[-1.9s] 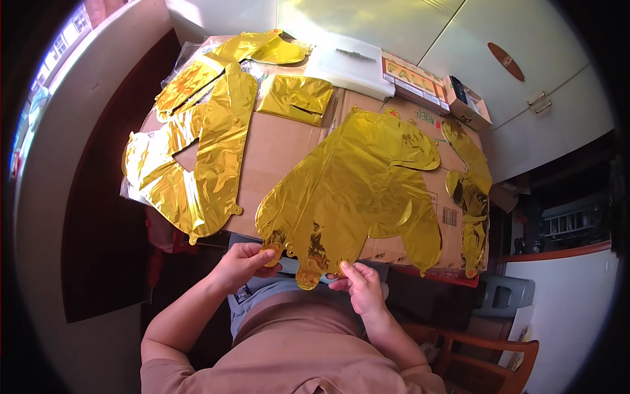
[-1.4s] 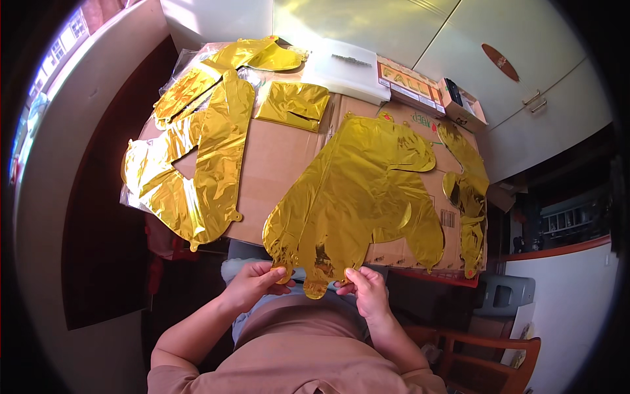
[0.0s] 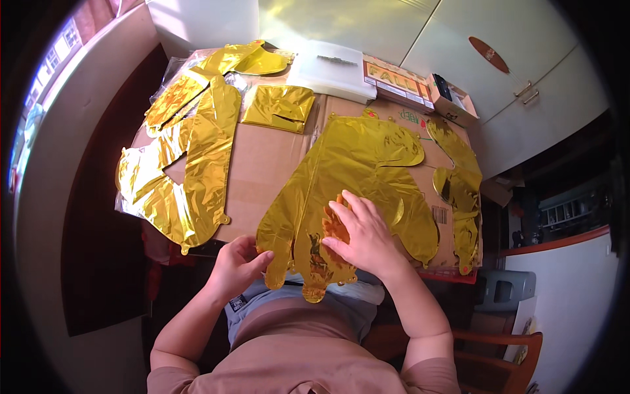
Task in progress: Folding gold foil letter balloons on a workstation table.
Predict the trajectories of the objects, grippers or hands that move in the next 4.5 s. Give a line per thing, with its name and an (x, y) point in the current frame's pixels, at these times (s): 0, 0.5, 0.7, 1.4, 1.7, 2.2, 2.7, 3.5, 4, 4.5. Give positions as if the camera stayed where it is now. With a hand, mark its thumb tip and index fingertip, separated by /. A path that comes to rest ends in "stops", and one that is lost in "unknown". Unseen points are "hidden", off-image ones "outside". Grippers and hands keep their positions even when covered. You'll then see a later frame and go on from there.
gold foil letter balloon: (348, 191) (349, 189) (352, 188) (358, 186) (360, 184) (355, 182) (356, 185) stops
left hand: (271, 252)/(269, 247) (281, 245)/(276, 239) (293, 250)/(286, 242) (317, 252)/(318, 242) (315, 249)/(323, 239) (319, 210)/(316, 165) (328, 217)/(327, 169) (329, 218)/(332, 171) stops
right hand: (332, 240)/(337, 206) (328, 247)/(328, 209) (329, 246)/(329, 210) (340, 218)/(339, 198) (331, 219)/(331, 195) (349, 200)/(353, 182) (361, 195)/(369, 171) (401, 152)/(410, 139) (323, 148)/(317, 130) (327, 142)/(325, 124)

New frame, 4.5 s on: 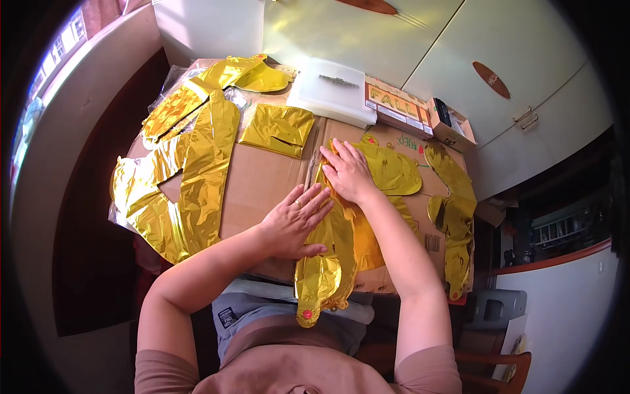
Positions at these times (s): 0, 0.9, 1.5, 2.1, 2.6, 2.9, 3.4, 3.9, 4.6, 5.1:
gold foil letter balloon: (354, 211) (352, 231) (351, 233) (369, 211) (371, 206) (371, 208) (371, 208) (371, 208) (376, 192) (378, 193)
left hand: (325, 247)/(331, 201) (326, 250)/(324, 199) (290, 304)/(311, 276) (292, 292)/(307, 277) (318, 163)/(311, 158) (315, 173)/(312, 164) (317, 173)/(307, 162) (322, 168)/(313, 161) (325, 148)/(323, 140) (317, 220)/(326, 192)
right hand: (325, 167)/(324, 147) (320, 192)/(317, 178) (320, 194)/(316, 178) (318, 195)/(315, 178) (319, 194)/(317, 182) (317, 196)/(319, 186) (319, 196)/(320, 188) (319, 195)/(320, 188) (324, 174)/(323, 167) (324, 176)/(325, 166)

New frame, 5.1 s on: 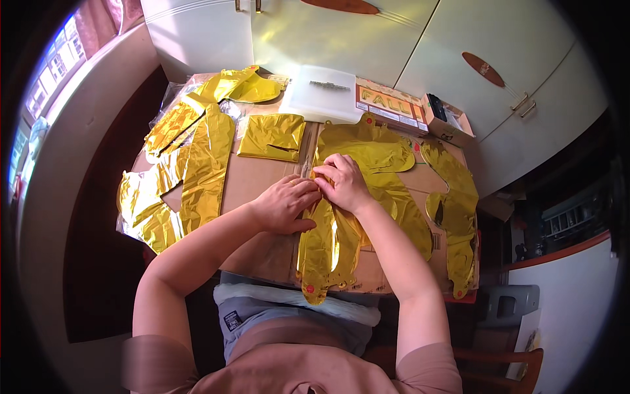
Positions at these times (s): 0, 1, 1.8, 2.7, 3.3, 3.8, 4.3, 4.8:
gold foil letter balloon: (372, 193) (358, 197) (355, 196) (360, 193) stops
left hand: (312, 223)/(319, 195) (320, 213)/(326, 182) stops
right hand: (318, 180)/(318, 170) (315, 272)/(317, 237) (384, 213)/(395, 216) (356, 211)/(354, 210) (345, 209)/(345, 205) (343, 216)/(363, 193) (345, 220)/(358, 196) (350, 217)/(357, 197)

